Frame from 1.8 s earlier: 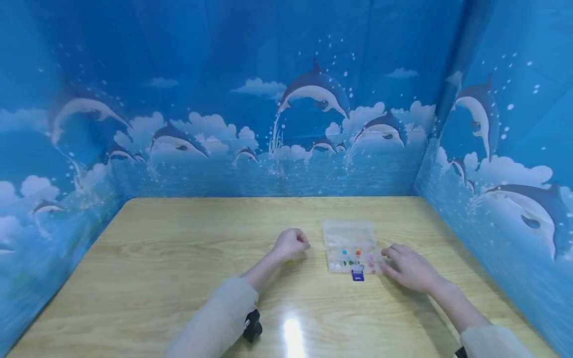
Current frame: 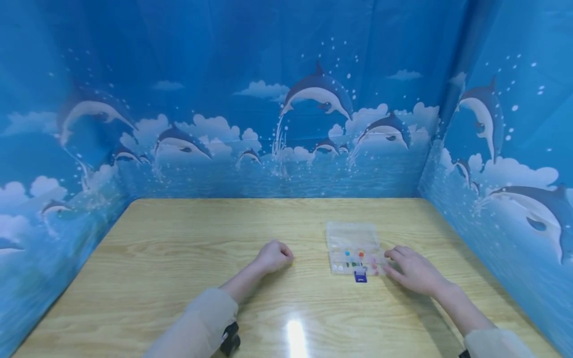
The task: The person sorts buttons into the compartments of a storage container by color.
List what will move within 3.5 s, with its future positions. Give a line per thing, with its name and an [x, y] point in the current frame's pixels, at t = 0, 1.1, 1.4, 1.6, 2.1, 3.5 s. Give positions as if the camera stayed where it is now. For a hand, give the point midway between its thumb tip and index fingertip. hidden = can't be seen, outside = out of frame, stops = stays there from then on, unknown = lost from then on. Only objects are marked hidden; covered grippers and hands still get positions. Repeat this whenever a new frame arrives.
small yellow button: [293, 261] [293, 261] hidden hidden hidden [330, 247]
left hand: [290, 262] [291, 264] [289, 262] [288, 260] [296, 251] [328, 247]

